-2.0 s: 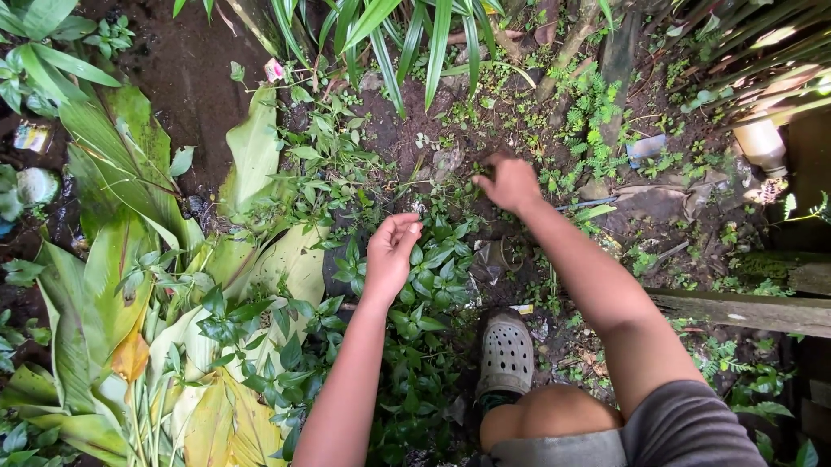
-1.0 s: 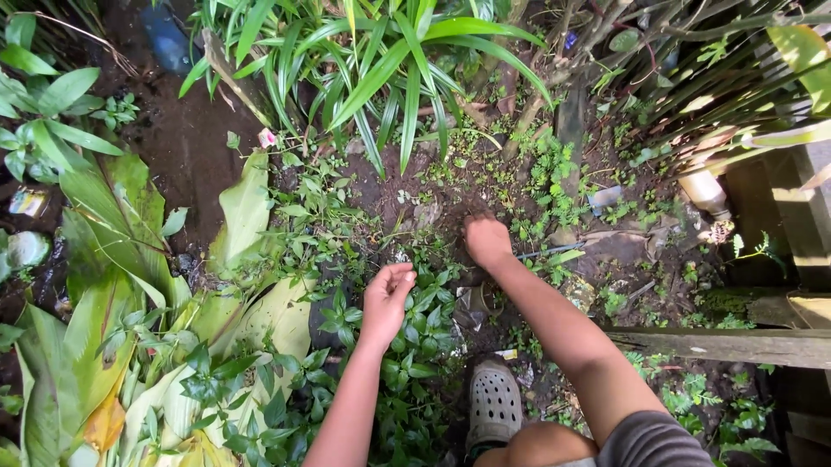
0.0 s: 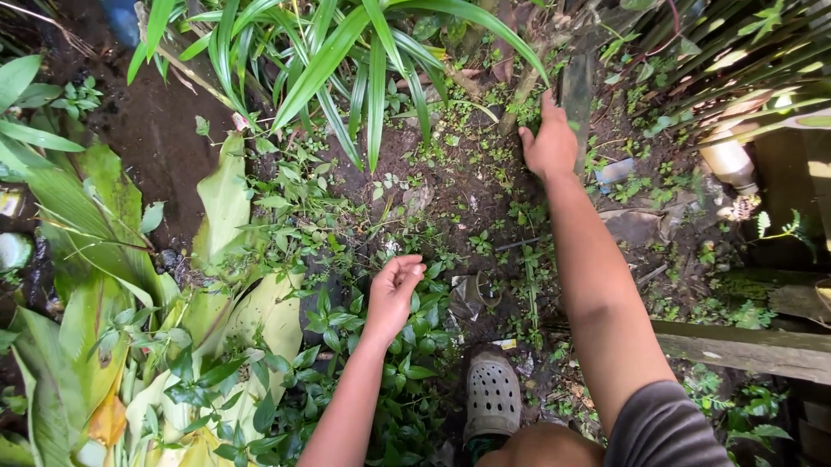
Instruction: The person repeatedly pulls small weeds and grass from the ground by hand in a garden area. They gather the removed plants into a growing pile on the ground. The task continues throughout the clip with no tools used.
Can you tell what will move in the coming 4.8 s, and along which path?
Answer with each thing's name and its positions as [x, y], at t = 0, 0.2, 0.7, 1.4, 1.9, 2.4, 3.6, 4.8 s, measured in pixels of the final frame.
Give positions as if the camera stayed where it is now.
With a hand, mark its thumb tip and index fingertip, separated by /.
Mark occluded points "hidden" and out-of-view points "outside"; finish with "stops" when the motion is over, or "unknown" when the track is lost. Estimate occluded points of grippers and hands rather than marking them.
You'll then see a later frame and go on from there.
small feathery weed: [546, 125] [546, 123] [436, 174] hidden hidden hidden hidden hidden
small feathery weed tuft: hidden hidden [558, 146] [550, 139] [552, 150] [388, 194] stops
left hand: [418, 270]/[421, 260] [415, 270]/[418, 259] [421, 271]/[424, 260] [404, 274]/[406, 263] [404, 272]/[407, 261] [403, 272]/[406, 260] [401, 276]/[404, 265] [410, 278]/[412, 267]
right hand: [522, 130]/[548, 94] [519, 127]/[524, 137] [439, 188]/[437, 196] [540, 153]/[546, 154] [543, 162]/[545, 161] [407, 183]/[407, 170] [412, 189]/[409, 178] [526, 192]/[540, 172]

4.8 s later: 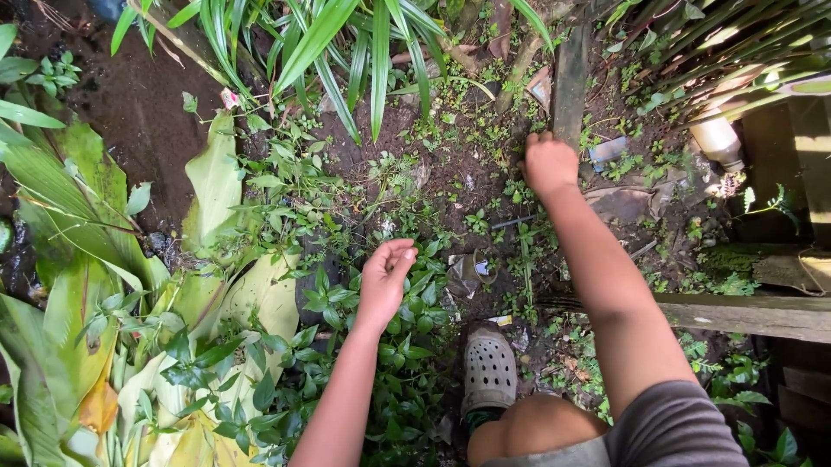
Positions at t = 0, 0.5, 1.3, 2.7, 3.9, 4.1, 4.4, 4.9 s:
dark green leafy sprig: hidden hidden hidden [183, 386] [178, 321] [165, 349] [136, 338] hidden
small broad-leaved weed sprig: hidden hidden hidden hidden hidden hidden [369, 369] [402, 303]
left hand: [410, 253]/[412, 243] [410, 254]/[412, 243] [405, 251]/[407, 242] [338, 339]/[312, 310] [194, 394]/[198, 387] [160, 385]/[135, 374] [162, 401]/[126, 390] [270, 372]/[268, 360]
right hand: [521, 170]/[535, 150] [515, 148]/[532, 128] [545, 154]/[550, 155] [230, 218]/[240, 221] [205, 311]/[223, 318] [189, 358]/[212, 356] [179, 312]/[192, 326] [419, 310]/[433, 292]

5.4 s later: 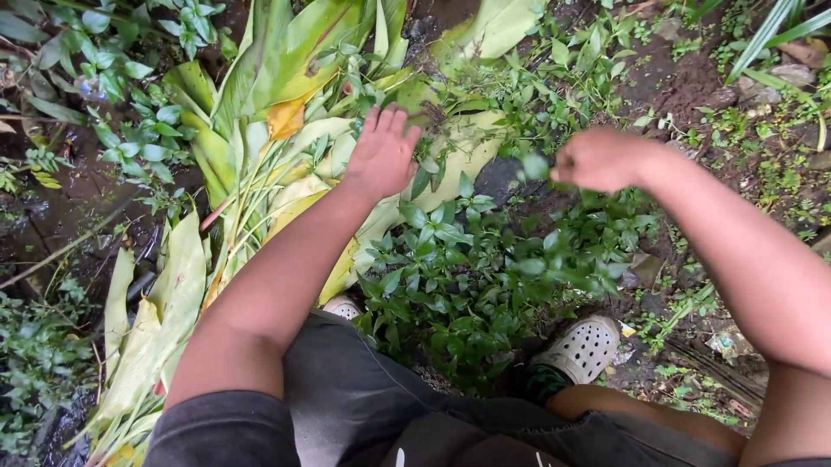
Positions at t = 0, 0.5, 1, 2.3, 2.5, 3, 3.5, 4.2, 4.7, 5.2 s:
small broad-leaved weed sprig: [535, 169] [599, 105] hidden hidden hidden hidden hidden hidden hidden hidden
bunch of pale green leafy weeds: [584, 62] [584, 62] [584, 62] [598, 61] [601, 60] [661, 65] [647, 58] stops
left hand: [414, 165]/[411, 139] [423, 177]/[419, 139] [440, 189]/[440, 157] [447, 201]/[442, 171] [442, 205]/[434, 176] [445, 198]/[440, 170] [452, 199]/[453, 170] [453, 200]/[457, 173] [454, 202]/[459, 178] [468, 201]/[471, 181]
right hand: [552, 172]/[569, 191] [593, 115]/[606, 101] [578, 137]/[616, 86] [611, 125]/[586, 116] [606, 109]/[608, 103] [740, 112]/[734, 96] [617, 143]/[634, 110] [580, 185]/[593, 194] [589, 139]/[631, 165] [576, 211]/[583, 231]

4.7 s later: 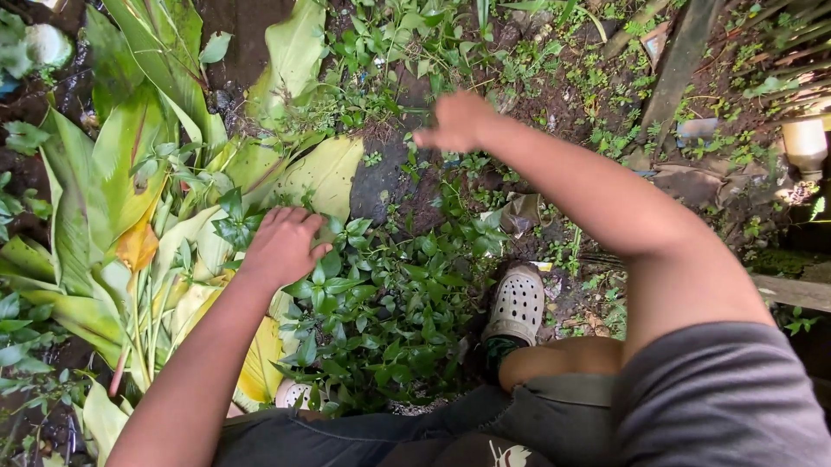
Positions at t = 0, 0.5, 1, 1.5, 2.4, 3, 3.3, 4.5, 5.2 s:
handful of green leafy weeds: hidden hidden hidden [457, 226] [439, 276] [422, 88] [434, 64] [434, 64] hidden
left hand: [330, 248]/[324, 222] [343, 238]/[339, 218] [365, 265]/[356, 218] [348, 248]/[346, 248] [267, 153]/[248, 128] [242, 180]/[232, 160] [269, 185]/[262, 165] [334, 195]/[330, 179] [262, 227]/[245, 210]
right hand: [406, 136]/[451, 142] [442, 196]/[459, 208] [424, 183]/[469, 185] [442, 209]/[446, 212] [422, 295]/[442, 269] [410, 77]/[424, 91] [407, 225]/[441, 216] [441, 215]/[457, 226] [395, 153]/[407, 147]

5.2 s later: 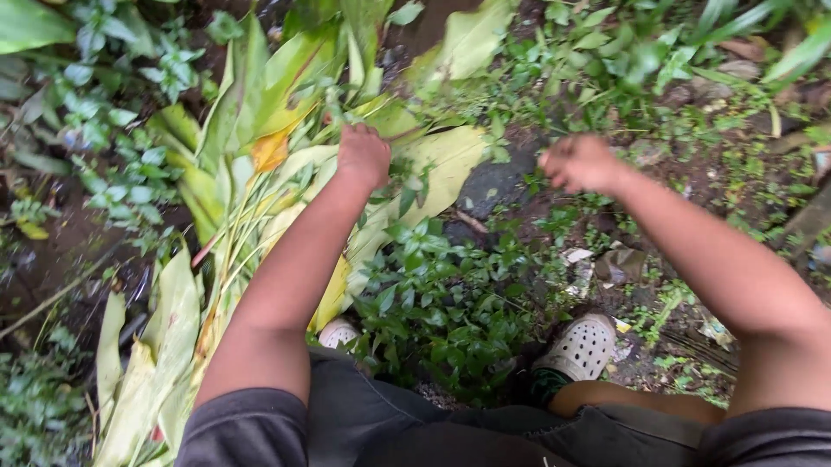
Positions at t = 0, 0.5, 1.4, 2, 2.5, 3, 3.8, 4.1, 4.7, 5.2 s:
long leafy weed stem: [396, 175] [359, 186] [415, 83] hidden hidden hidden hidden hidden hidden hidden
broad glossy green leaf cluster: hidden hidden hidden [593, 92] [644, 109] stops
small green weed clump: hidden hidden hidden hidden hidden [505, 270] [535, 197] [591, 100] hidden hidden
small dark green weed sprig: hidden hidden hidden hidden hidden hidden [431, 256] [422, 251] [514, 155] [522, 128]
left hand: [387, 174]/[379, 153] [349, 177]/[336, 181] [321, 65]/[313, 41] [361, 154]/[348, 144] [358, 157]/[346, 148] [354, 160]/[340, 151] [448, 237]/[434, 226] [439, 232]/[419, 242] [498, 141]/[489, 155] [508, 130]/[503, 129]
right hand: [542, 155]/[549, 155] [395, 190]/[396, 167] [441, 64]/[450, 82] [502, 191]/[505, 174] [427, 238]/[427, 256] unknown

